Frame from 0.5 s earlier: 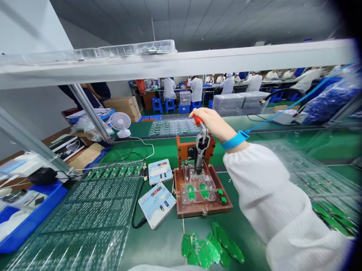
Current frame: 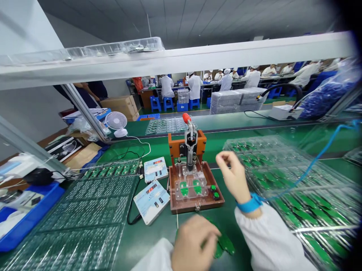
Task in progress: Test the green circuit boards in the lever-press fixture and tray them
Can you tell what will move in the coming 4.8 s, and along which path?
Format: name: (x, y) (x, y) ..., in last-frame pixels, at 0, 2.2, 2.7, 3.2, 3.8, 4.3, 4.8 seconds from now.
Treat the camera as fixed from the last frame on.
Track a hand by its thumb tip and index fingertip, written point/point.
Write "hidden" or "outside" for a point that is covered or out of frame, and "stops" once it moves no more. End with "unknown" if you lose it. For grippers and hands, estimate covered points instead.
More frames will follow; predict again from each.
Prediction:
green oval circuit board: (197, 187) (297, 170) hidden hidden hidden hidden hidden
green oval circuit board: hidden hidden hidden (191, 233) (180, 237) (178, 233) (186, 190)
green oval circuit board: hidden hidden hidden (229, 236) (219, 232) (217, 228) (200, 189)
right hand: (215, 156)/(212, 156) (294, 167)/(294, 167) (290, 160)/(294, 159) (241, 229)/(235, 227) (219, 240)/(212, 229) (220, 238)/(214, 227) (199, 193)/(196, 183)

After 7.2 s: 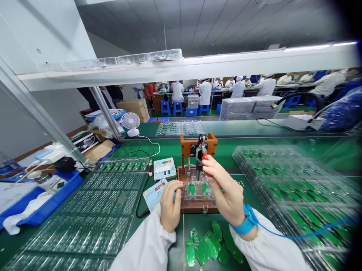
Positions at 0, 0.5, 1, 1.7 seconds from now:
left hand: (178, 190)/(184, 187) (183, 187)/(186, 186) (168, 200)/(169, 172) (164, 203)/(166, 173)

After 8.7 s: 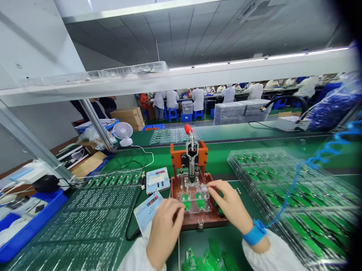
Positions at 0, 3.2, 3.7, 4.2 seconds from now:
green oval circuit board: hidden hidden (186, 265) outside
right hand: (209, 186)/(206, 186) (282, 191)/(271, 192) (227, 257)/(222, 254) (219, 259)/(213, 244)

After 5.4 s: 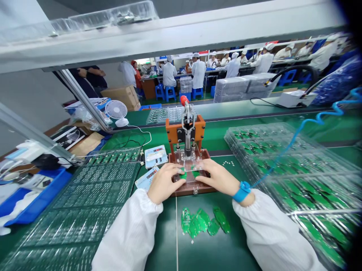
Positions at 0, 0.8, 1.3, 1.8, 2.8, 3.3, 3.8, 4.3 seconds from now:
red-handled press lever: (184, 100) (184, 100) (184, 100) (184, 101) (188, 140) stops
left hand: (183, 179)/(184, 174) (183, 179)/(185, 176) (199, 201)/(200, 202) (206, 214)/(209, 206) (207, 211)/(210, 206) (180, 187)/(184, 187) (162, 187)/(160, 160) (163, 188)/(159, 160)
right hand: (196, 177)/(191, 169) (196, 178)/(194, 174) (203, 171)/(198, 170) (184, 88)/(182, 101) (193, 164)/(182, 155) (191, 165)/(185, 151) stops

